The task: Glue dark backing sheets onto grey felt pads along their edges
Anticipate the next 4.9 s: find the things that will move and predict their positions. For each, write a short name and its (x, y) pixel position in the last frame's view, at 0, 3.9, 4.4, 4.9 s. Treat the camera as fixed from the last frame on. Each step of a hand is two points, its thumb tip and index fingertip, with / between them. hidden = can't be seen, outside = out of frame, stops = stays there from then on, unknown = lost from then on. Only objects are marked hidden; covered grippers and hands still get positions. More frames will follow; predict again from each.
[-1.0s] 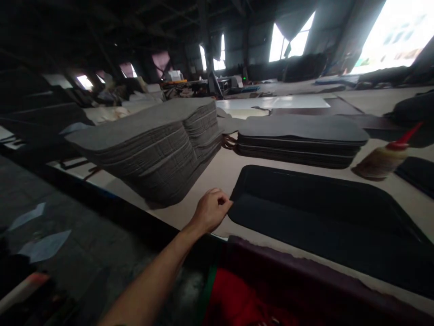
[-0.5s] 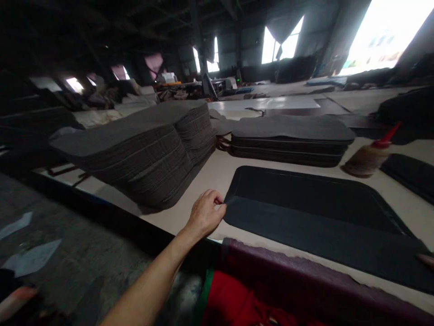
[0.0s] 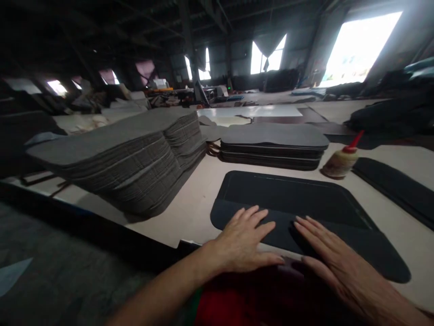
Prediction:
left hand: (286, 267)/(278, 224) outside (208, 296)/(219, 289) (199, 279)/(202, 288)

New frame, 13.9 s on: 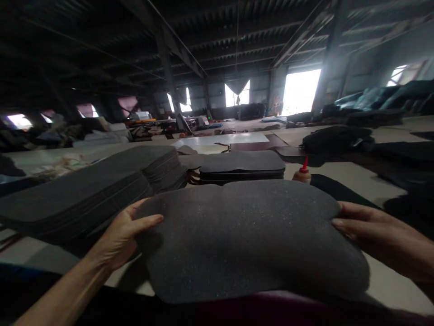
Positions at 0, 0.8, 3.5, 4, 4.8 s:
grey felt pad: (248, 237) (244, 231) (259, 229) stops
left hand: (168, 220)/(166, 205) (184, 217)/(181, 212) (206, 218)/(204, 222) (207, 221)/(203, 215) (263, 235)/(263, 224)
right hand: (328, 221)/(313, 209) (309, 209)/(298, 200) unknown

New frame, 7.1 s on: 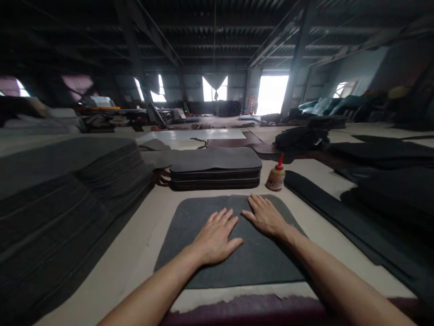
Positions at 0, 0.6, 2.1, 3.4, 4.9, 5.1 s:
left hand: (241, 242)/(238, 218) (240, 221)/(235, 204) (249, 231)/(242, 210) (248, 230)/(241, 211) (207, 259)/(208, 232) (180, 266)/(182, 237)
right hand: (242, 211)/(248, 197) (242, 212)/(247, 199) (233, 198)/(229, 198) (230, 199)/(229, 200) (261, 252)/(264, 225) (295, 252)/(292, 232)

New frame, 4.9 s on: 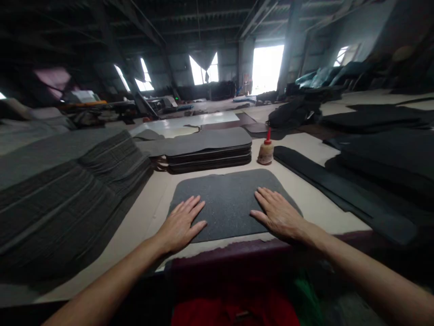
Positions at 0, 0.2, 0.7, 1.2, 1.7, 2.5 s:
dark backing sheet: hidden hidden hidden (225, 190) (201, 89) hidden
grey felt pad: (231, 205) (231, 205) (229, 222) (225, 176) (202, 81) (208, 141)
left hand: (206, 223)/(206, 204) (184, 230)/(183, 209) (177, 273)/(186, 235) (144, 194)/(157, 199) (136, 99)/(143, 89) (168, 157)/(177, 150)
right hand: (251, 213)/(255, 193) (280, 211)/(280, 198) (293, 252)/(275, 223) (282, 162)/(276, 159) (249, 77)/(244, 67) unknown

